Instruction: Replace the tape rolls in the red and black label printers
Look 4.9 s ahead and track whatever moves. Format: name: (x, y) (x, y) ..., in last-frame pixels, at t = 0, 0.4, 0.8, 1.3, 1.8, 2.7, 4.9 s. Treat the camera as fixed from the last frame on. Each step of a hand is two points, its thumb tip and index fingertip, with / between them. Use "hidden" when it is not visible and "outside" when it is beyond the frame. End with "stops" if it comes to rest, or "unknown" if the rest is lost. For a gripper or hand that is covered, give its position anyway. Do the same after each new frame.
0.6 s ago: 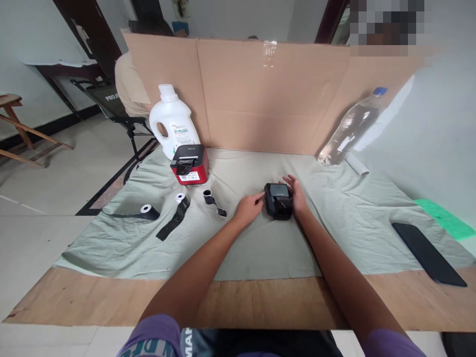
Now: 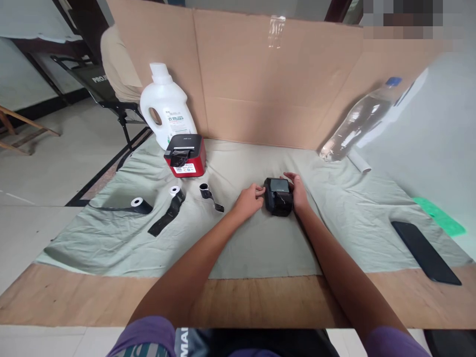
black tape roll with white core: (177, 193) (177, 193) (177, 193) (177, 193) (177, 193) (177, 193) (272, 186)
black tape roll with wide glossy tail: hidden hidden hidden hidden (278, 186) (196, 219) (199, 219)
left hand: (258, 200)/(264, 191) (258, 199)/(263, 191) (265, 191)/(258, 182) (272, 196)/(266, 187) (267, 192)/(265, 188) (264, 191)/(266, 193) unknown
right hand: (297, 175)/(286, 175) (297, 175)/(286, 177) (296, 176)/(289, 178) (287, 178)/(284, 177) (277, 191)/(274, 188) (184, 209)/(184, 203) (270, 172)/(263, 169)

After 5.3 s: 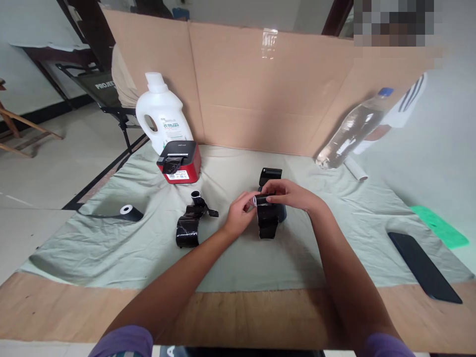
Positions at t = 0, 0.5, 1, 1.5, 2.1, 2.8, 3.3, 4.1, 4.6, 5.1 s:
black label printer: (276, 203) (271, 199) (269, 201) (269, 201) (269, 202) (298, 193) (356, 193) (350, 190) stops
red label printer: (180, 162) (180, 162) (180, 162) (180, 162) (180, 162) (180, 162) (180, 162) (182, 162) (193, 158) (274, 188)
black tape roll with white core: (266, 203) (272, 190) (271, 195) (272, 203) hidden hidden hidden hidden hidden hidden
left hand: (257, 205)/(261, 195) (262, 213)/(264, 200) (265, 217)/(271, 205) (269, 220)/(276, 215) (269, 221)/(276, 217) unknown
right hand: (265, 200)/(262, 197) (277, 188)/(273, 183) (273, 192)/(269, 188) (279, 178)/(279, 178) (274, 195)/(272, 186) (321, 186)/(301, 184) (390, 188)/(360, 186) (226, 167)/(226, 155) (188, 171)/(197, 149) (271, 207)/(286, 182)

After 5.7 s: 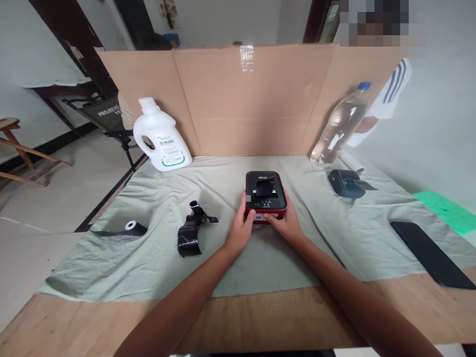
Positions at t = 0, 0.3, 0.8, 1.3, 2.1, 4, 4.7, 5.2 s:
black tape roll with crinkled tail: hidden hidden hidden hidden (258, 187) (173, 188) (177, 195) (177, 195)
left hand: (254, 208)/(245, 190) (253, 209)/(243, 190) (252, 210)/(251, 202) stops
right hand: (263, 213)/(281, 186) (263, 215)/(286, 186) (264, 215)/(279, 192) (264, 216)/(278, 193) (279, 177)/(270, 177) (169, 189)/(170, 186) (137, 225)/(141, 220) (178, 208)/(180, 202)

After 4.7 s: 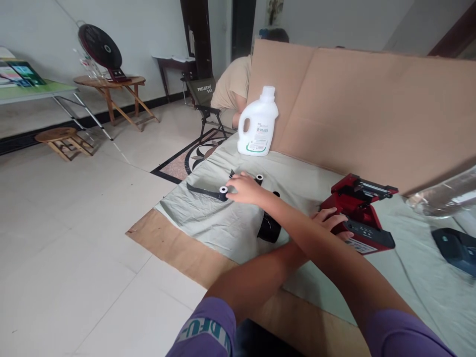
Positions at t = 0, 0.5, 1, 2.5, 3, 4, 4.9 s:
red label printer: (359, 220) (362, 220) hidden (369, 228) (357, 225) stops
thin black tape roll: (276, 195) (274, 193) (306, 183) hidden hidden hidden hidden
right hand: (229, 194)/(230, 190) (265, 195)/(264, 190) (312, 184)/(310, 180) (388, 219)/(385, 210) (382, 228)/(380, 208) stops

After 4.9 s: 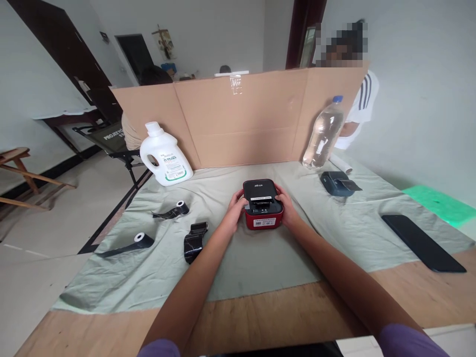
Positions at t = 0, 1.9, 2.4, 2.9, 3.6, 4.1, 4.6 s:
black label printer: (337, 184) (337, 184) (337, 184) (337, 184) (335, 184) (301, 195) (263, 207)
red label printer: (263, 204) (250, 194) (210, 191) (176, 188) stops
left hand: (248, 201)/(245, 190) (233, 191)/(239, 191) unknown
right hand: (275, 196)/(271, 183) (249, 209)/(256, 187) unknown

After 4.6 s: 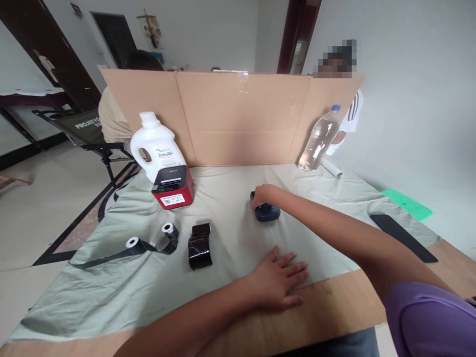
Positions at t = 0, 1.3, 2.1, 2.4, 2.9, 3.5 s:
left hand: (307, 303)/(311, 273) (248, 217)/(253, 202) (248, 213)/(255, 203) (257, 205)/(255, 201) stops
right hand: (250, 207)/(250, 197) (281, 196)/(276, 191) (280, 194)/(276, 190) (282, 196)/(279, 195) (277, 189)/(272, 187) (267, 200)/(267, 200)

